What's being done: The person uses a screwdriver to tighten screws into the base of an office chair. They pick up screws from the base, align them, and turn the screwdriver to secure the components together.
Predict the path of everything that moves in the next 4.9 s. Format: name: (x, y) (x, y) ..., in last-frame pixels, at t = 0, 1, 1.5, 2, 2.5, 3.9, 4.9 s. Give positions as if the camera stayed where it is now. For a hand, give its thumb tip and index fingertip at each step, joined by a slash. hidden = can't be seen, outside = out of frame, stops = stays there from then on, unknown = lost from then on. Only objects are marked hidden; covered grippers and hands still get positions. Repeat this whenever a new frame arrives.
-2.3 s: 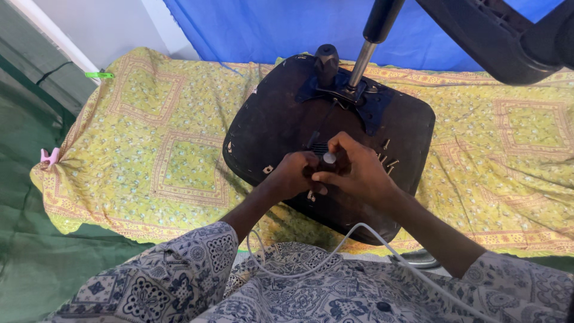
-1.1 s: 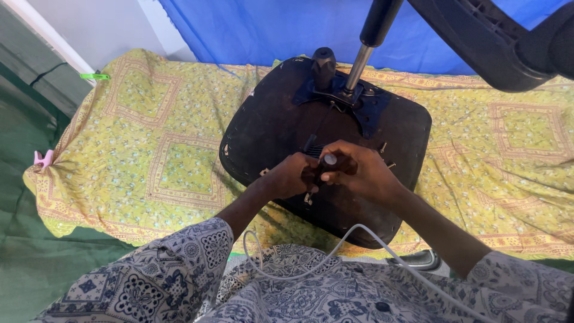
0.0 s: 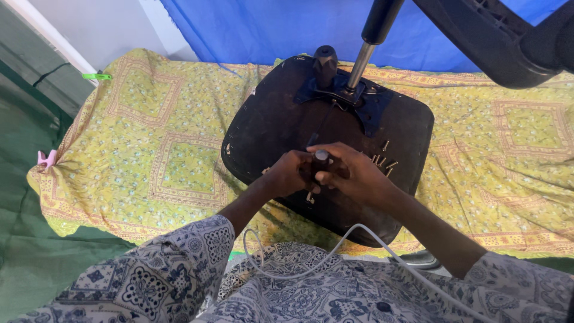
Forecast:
right hand: (318, 177)/(314, 152) (325, 181)/(328, 164) (325, 181)/(318, 157) (318, 182)/(328, 159) (318, 181)/(337, 161) (318, 176)/(329, 158) (324, 176)/(313, 158)

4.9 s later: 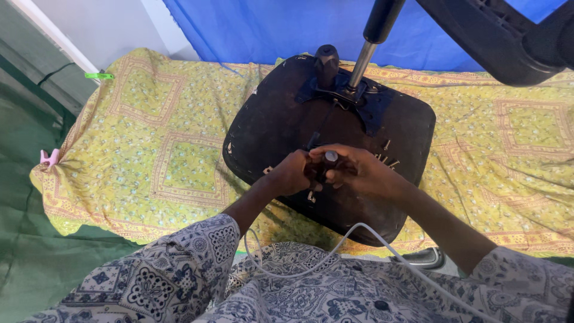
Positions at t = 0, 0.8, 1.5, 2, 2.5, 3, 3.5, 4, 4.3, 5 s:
dark-handled screwdriver with silver cap: (326, 167) (323, 176) (333, 174) (324, 182) (316, 178) (324, 178) (324, 171) (316, 172) (319, 172) (326, 181)
left hand: (320, 190)/(326, 170) (319, 194)/(329, 173) (322, 195)/(335, 176) (317, 201)/(324, 186) (311, 198)/(317, 184) (319, 193)/(326, 176) (322, 196)/(331, 174) (310, 195)/(316, 178) (317, 196)/(323, 179) (315, 195)/(328, 181)
right hand: (326, 176)/(315, 158) (324, 185)/(313, 171) (327, 185)/(332, 167) (329, 194)/(318, 176) (321, 188)/(309, 167) (315, 193)/(313, 168) (319, 184)/(329, 166) (319, 181)/(311, 164) (314, 183)/(323, 163) (330, 194)/(318, 177)

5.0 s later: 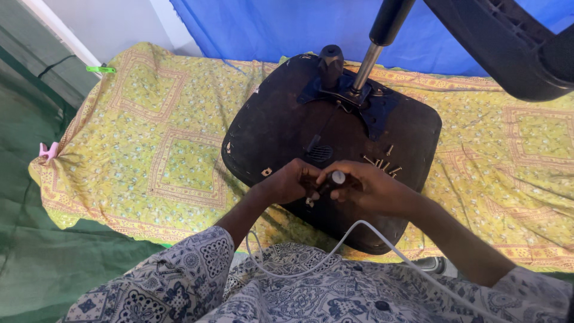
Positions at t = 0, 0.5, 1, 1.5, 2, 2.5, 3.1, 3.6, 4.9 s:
dark-handled screwdriver with silver cap: (328, 185) (326, 181) (323, 170) (321, 168) (320, 169) (318, 170) (323, 178) (322, 174) (319, 172)
left hand: (317, 198)/(331, 184) (320, 194)/(328, 179) (323, 195)/(322, 179) (318, 190)/(324, 177) (313, 192)/(318, 179) (315, 195)/(316, 182) (313, 196)/(313, 188) stops
right hand: (333, 198)/(321, 180) (319, 198)/(324, 174) (323, 180)/(325, 163) (324, 173)/(318, 155) (319, 178)/(313, 158) (312, 182)/(322, 167) (323, 186)/(313, 173) (314, 184)/(322, 164) (316, 178)/(323, 164)

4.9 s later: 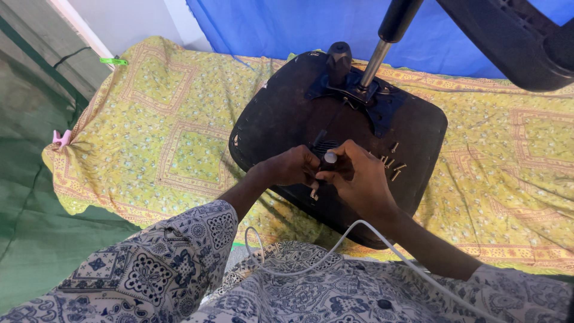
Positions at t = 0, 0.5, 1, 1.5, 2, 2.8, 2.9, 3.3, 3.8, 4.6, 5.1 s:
dark-handled screwdriver with silver cap: (326, 167) (326, 162) (394, 146) (370, 161) (330, 174) (327, 177) (327, 178) (326, 184) (307, 155) (290, 138) (292, 139)
brass-colored screw: hidden hidden hidden hidden (316, 176) (269, 164) (269, 165) hidden hidden (274, 163) (275, 164)
left hand: (315, 185)/(317, 180) (322, 182)/(318, 175) (316, 187)/(319, 181) (317, 193)/(319, 189) (316, 175)/(315, 174) (267, 162)/(269, 158) (267, 163)/(268, 159) (276, 165)/(277, 159) (275, 166)/(273, 160) stops
right hand: (324, 171)/(331, 158) (323, 171)/(332, 153) (376, 148)/(388, 148) (362, 165)/(372, 160) (317, 184)/(326, 171) (316, 185)/(319, 177) (317, 186)/(321, 178) (309, 185)/(314, 180) (296, 157)/(304, 145) (291, 137)/(296, 128) (295, 138)/(299, 130)

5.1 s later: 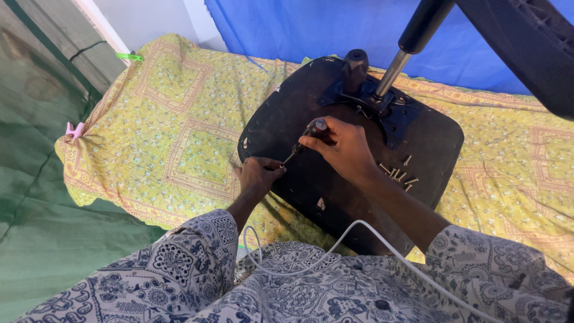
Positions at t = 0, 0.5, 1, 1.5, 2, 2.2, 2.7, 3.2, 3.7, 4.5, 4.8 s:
dark-handled screwdriver with silver cap: (302, 142) (291, 146) (286, 133) (288, 133) (288, 135) (287, 137) (284, 134) (286, 132) (282, 133) stops
left hand: (284, 171)/(279, 165) (285, 172)/(281, 166) (281, 160)/(281, 145) (287, 149)/(288, 142) (291, 152)/(289, 142) (287, 154)/(290, 140) (291, 150)/(289, 140) (289, 150)/(288, 141) (288, 150)/(287, 138) (286, 152)/(285, 141) (284, 151)/(280, 143)
right hand: (305, 141)/(309, 134) (289, 154)/(273, 136) (277, 137)/(281, 125) (285, 136)/(279, 112) (283, 142)/(282, 114) (290, 141)/(274, 120) (284, 136)/(273, 111) (282, 138)/(279, 114) (285, 135)/(284, 113) (281, 140)/(279, 119) (282, 140)/(274, 114)

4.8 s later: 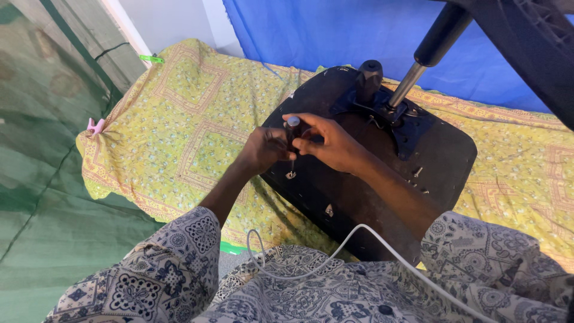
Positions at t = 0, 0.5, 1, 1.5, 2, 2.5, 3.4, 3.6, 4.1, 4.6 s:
right hand: (295, 146)/(289, 120) (296, 147)/(293, 121) (293, 150)/(296, 127) (294, 153)/(292, 130) (298, 148)/(297, 124) (297, 149)/(300, 131) (300, 146)/(296, 129) (293, 148)/(297, 129) (294, 151)/(297, 128) (298, 148)/(291, 133)

